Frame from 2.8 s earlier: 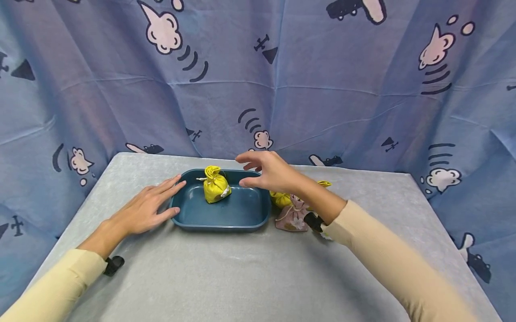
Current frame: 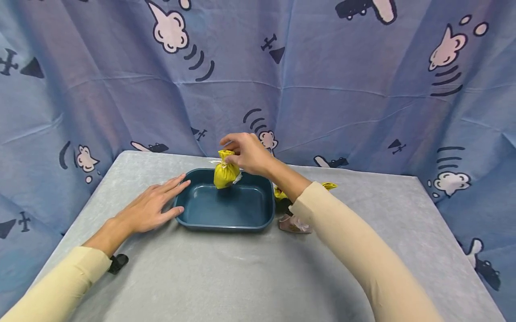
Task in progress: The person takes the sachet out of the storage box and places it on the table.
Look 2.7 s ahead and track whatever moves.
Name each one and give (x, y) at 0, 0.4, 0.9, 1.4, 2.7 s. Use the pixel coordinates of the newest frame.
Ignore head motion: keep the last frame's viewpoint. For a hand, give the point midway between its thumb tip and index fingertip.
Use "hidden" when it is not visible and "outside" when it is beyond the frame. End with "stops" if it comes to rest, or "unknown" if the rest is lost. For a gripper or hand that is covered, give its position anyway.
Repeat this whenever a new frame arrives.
yellow drawstring sachet: (226, 171) (246, 155) (270, 151) (287, 159) (287, 175)
right hand: (231, 154) (252, 137) (278, 133) (295, 143) (296, 160)

